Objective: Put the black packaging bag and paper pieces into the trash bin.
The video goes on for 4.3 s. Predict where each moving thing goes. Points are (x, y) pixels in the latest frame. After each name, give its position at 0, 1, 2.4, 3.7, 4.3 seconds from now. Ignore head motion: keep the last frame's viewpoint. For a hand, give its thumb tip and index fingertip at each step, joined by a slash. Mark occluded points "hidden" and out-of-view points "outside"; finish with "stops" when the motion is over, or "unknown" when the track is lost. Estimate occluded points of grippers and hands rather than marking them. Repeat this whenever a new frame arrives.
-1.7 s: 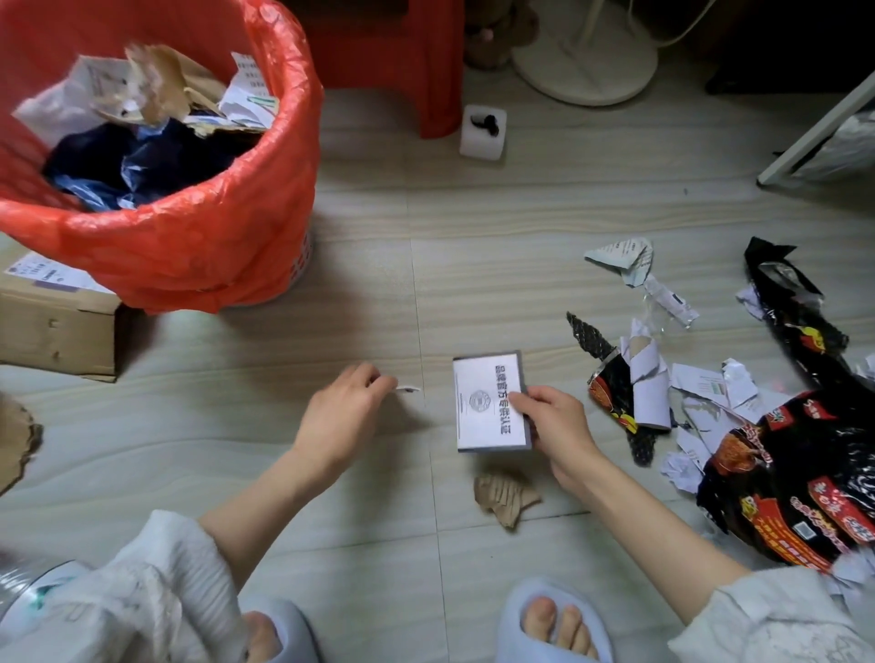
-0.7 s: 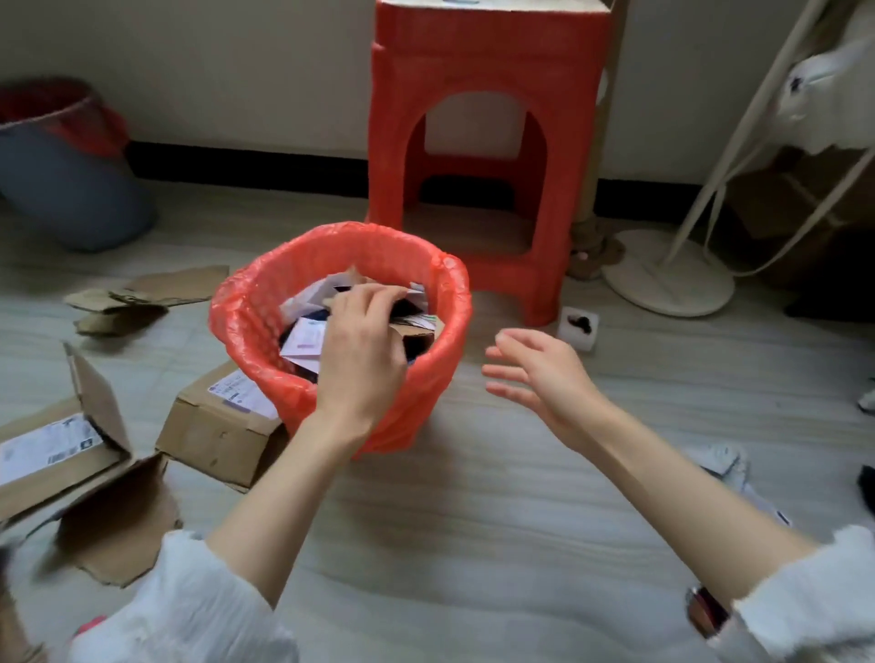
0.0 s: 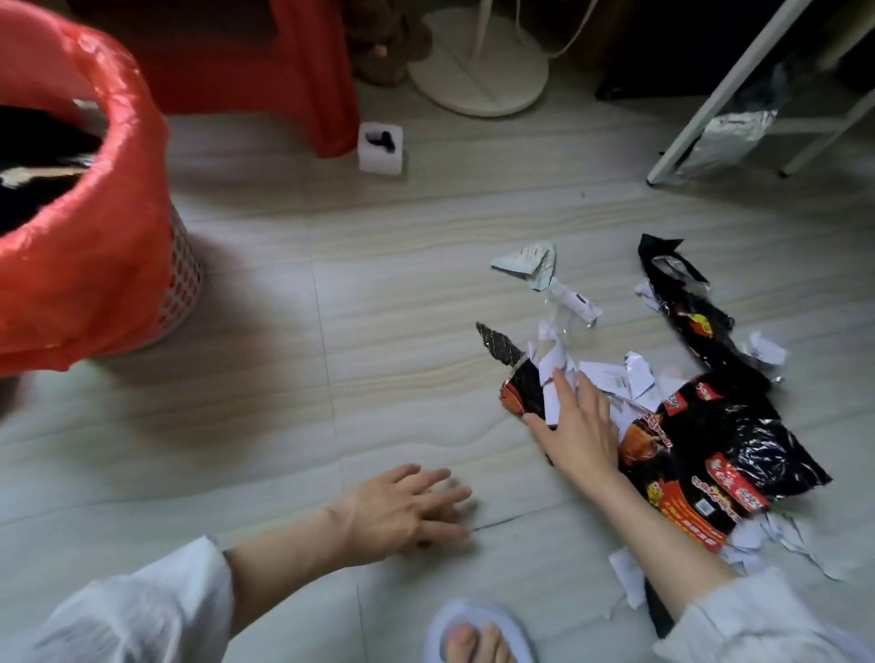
brown cardboard fragment: hidden (326, 363) outside stops
torn snack wrapper piece with paper: (536, 383) (435, 327) outside stops
black mesh packaging strip: (498, 343) (397, 339) (444, 314) (402, 299) (385, 296)
white paper scrap with blue mark: hidden hidden (415, 375) (451, 346) (373, 333)
clear plastic wrapper with folded paper: (571, 301) (571, 301) (571, 301) (531, 317) (518, 266)
left hand: (406, 559)/(449, 532) (301, 375)/(325, 338) (289, 314)/(325, 286) (415, 355)/(430, 338) (352, 338)/(357, 341)
right hand: (527, 410)/(559, 367) (449, 338)/(458, 300) (461, 277)/(462, 252) (527, 320)/(541, 305) (504, 285)/(529, 256)

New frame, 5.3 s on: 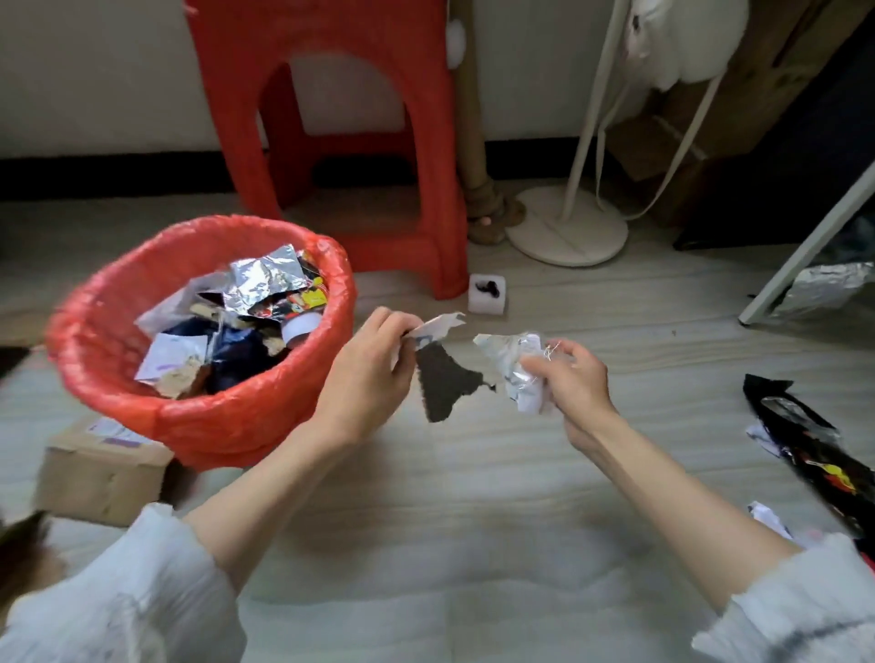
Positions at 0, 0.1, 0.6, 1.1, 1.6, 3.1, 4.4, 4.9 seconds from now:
black mesh packaging strip: (444, 379) (407, 326) (297, 317) (192, 308) (89, 300) stops
white paper scrap with blue mark: (437, 327) (380, 251) (117, 303) hidden hidden hidden hidden hidden
clear plastic wrapper with folded paper: (520, 366) (490, 319) (278, 238) (216, 265) (209, 274) stops
curled white paper pieces: hidden hidden hidden hidden hidden (552, 515) (553, 504) (612, 609)
folded white paper scrap: hidden hidden hidden hidden hidden (518, 527) (518, 527) (527, 508)
left hand: (408, 339)/(418, 333) (360, 276)/(371, 268) (126, 301)/(132, 274) (170, 297)/(144, 245) (205, 309)/(206, 285) (495, 576)/(505, 536) (452, 567)/(457, 522) (518, 512)/(519, 512)
right hand: (522, 364)/(537, 345) (488, 313)/(504, 295) (242, 223)/(286, 217) (205, 259)/(237, 233) (280, 274)/(264, 240) (552, 601)/(543, 552) (559, 524)/(571, 506) (620, 641)/(629, 598)

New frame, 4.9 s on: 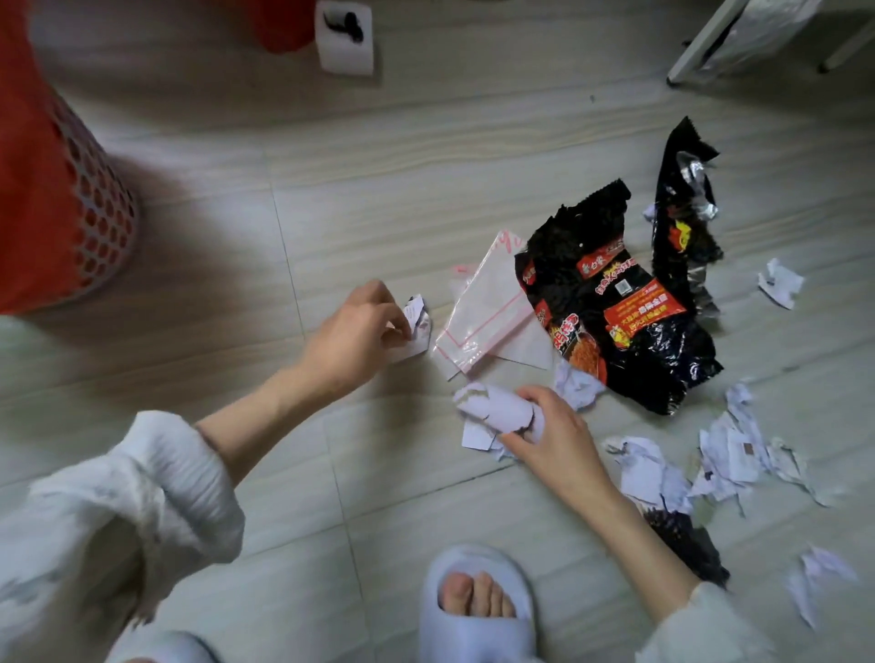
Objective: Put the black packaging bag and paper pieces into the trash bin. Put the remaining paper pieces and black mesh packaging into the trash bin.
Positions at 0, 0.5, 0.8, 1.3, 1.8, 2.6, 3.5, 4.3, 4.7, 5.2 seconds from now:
curled white paper pieces: (498, 407) (466, 422) (449, 413) (362, 259) hidden hidden hidden hidden hidden hidden
folded white paper scrap: (413, 328) (359, 360) (307, 404) (210, 304) hidden hidden hidden hidden hidden hidden
small square paper scrap: (479, 435) (479, 435) (479, 435) (479, 435) (479, 435) (479, 435) (479, 435) (479, 435) (433, 456) (371, 454)
wad of white paper pieces: (649, 474) (649, 474) (649, 474) (649, 474) (649, 474) (649, 474) (649, 474) (649, 474) (609, 467) (531, 418)
left hand: (401, 334)/(403, 333) (345, 399)/(354, 389) (304, 385)/(314, 379) (186, 275)/(182, 267) unknown
right hand: (503, 433)/(515, 396) (484, 462)/(491, 421) (465, 431)/(473, 407) (365, 297)/(386, 287) unknown

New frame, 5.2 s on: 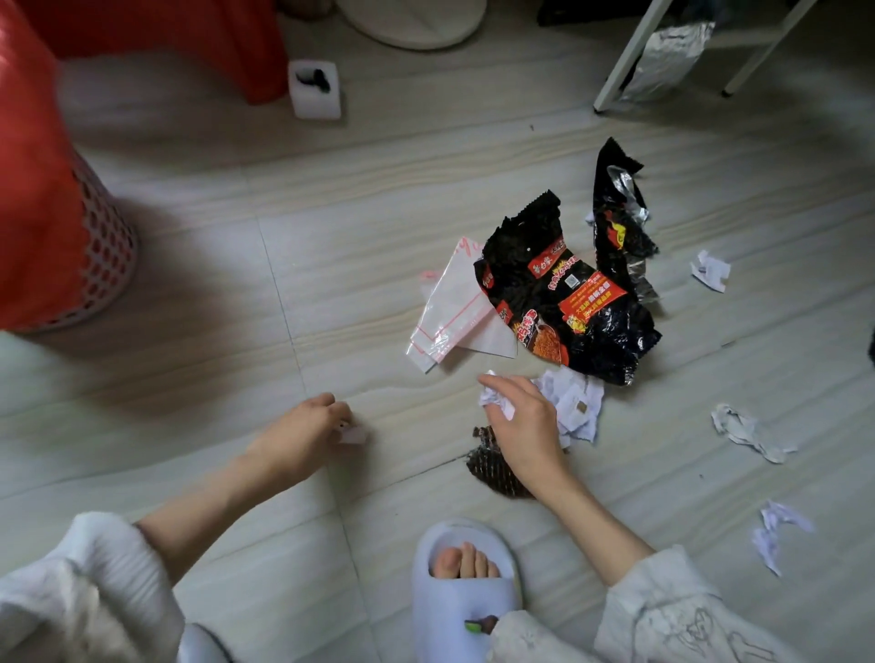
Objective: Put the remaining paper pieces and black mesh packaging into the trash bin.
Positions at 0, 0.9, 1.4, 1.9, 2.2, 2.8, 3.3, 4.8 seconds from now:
small square paper scrap: (353, 435) outside hidden hidden hidden hidden hidden hidden
wad of white paper pieces: (498, 398) outside outside stops
crumpled white paper: (574, 403) (574, 403) (574, 403) (574, 403) (574, 403) (574, 403) (360, 402) (305, 385)
black mesh packaging piece: (495, 466) (495, 466) (495, 466) (495, 466) (495, 466) (495, 466) (430, 475) (405, 438)
left hand: (340, 424)/(350, 411) outside outside (41, 169)/(83, 137) (324, 404)/(342, 386) (328, 450)/(348, 418) (322, 468)/(382, 427) (281, 399)/(297, 385)

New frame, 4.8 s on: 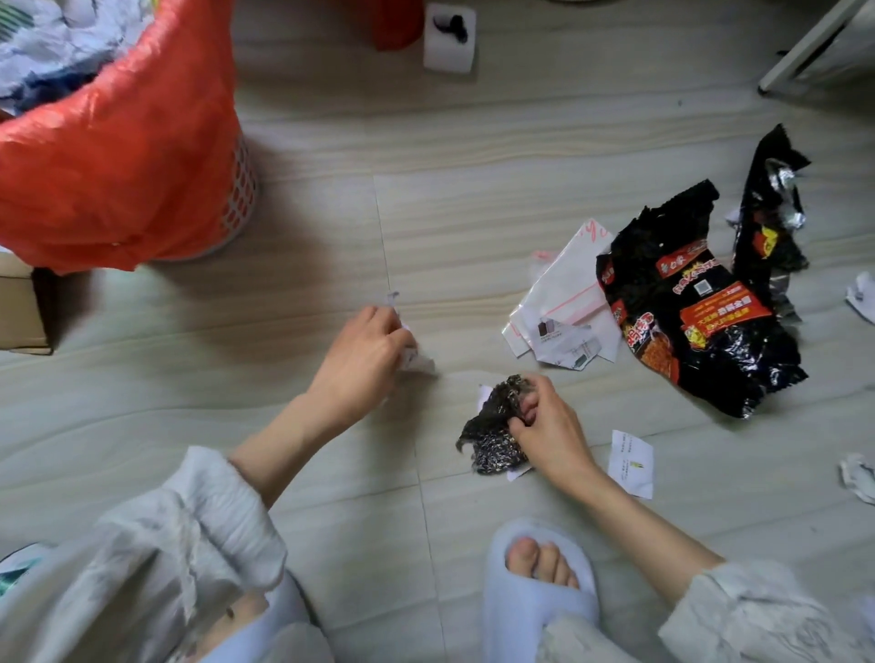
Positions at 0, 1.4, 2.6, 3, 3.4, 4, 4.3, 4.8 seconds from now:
crumpled white paper: (414, 358) (347, 382) (297, 280) outside outside stops
black mesh packaging piece: (496, 428) (573, 446) (445, 237) outside outside stops
torn printed paper label: (563, 343) (563, 343) (563, 343) (563, 343) (563, 343) (563, 343) (532, 357) (394, 180)
left hand: (382, 367)/(399, 356) (330, 383)/(329, 379) (271, 261)/(272, 252) outside (23, 76)/outside (337, 412)/(349, 392) (333, 408)/(341, 408) (227, 167)/(235, 155)
right hand: (513, 418)/(515, 387) (588, 439)/(600, 427) (438, 245)/(453, 207) outside (290, 74)/(276, 58) (549, 359)/(582, 309) (539, 362)/(539, 341) (388, 159)/(395, 159)

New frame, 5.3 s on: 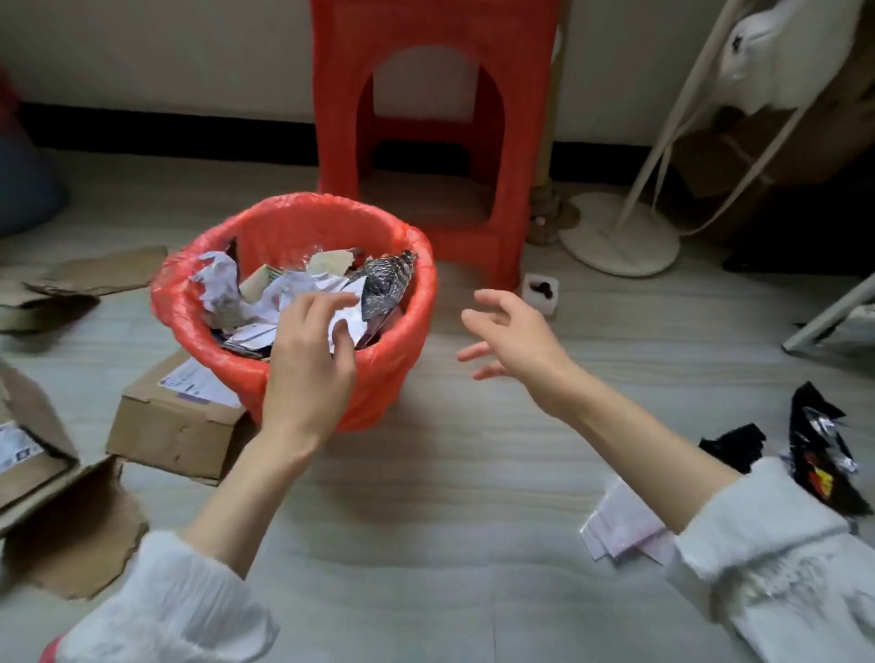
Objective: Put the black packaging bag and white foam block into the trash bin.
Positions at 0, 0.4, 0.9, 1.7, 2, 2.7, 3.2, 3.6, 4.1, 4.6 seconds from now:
black and red packaging bag: (734, 448) (734, 448) (831, 547) (803, 552) (821, 552) (752, 622) (740, 646) (796, 638) (756, 616) (741, 567)
left hand: (334, 324)/(351, 298) (600, 546)/(624, 527) (632, 630)/(643, 615) (654, 503)/(660, 474) (703, 528)/(736, 502) (610, 612)/(637, 602) (627, 653)/(617, 578) (680, 580)/(674, 557) (652, 544)/(636, 556) (667, 543)/(662, 535)
right hand: (463, 311)/(469, 294) (805, 614)/(787, 607) (711, 555)/(743, 516) (734, 587)/(713, 539) (709, 561)/(699, 581) (660, 617)/(713, 556) (698, 648)/(676, 598) (757, 630)/(713, 597) (745, 592)/(720, 571) (693, 564)/(675, 559)

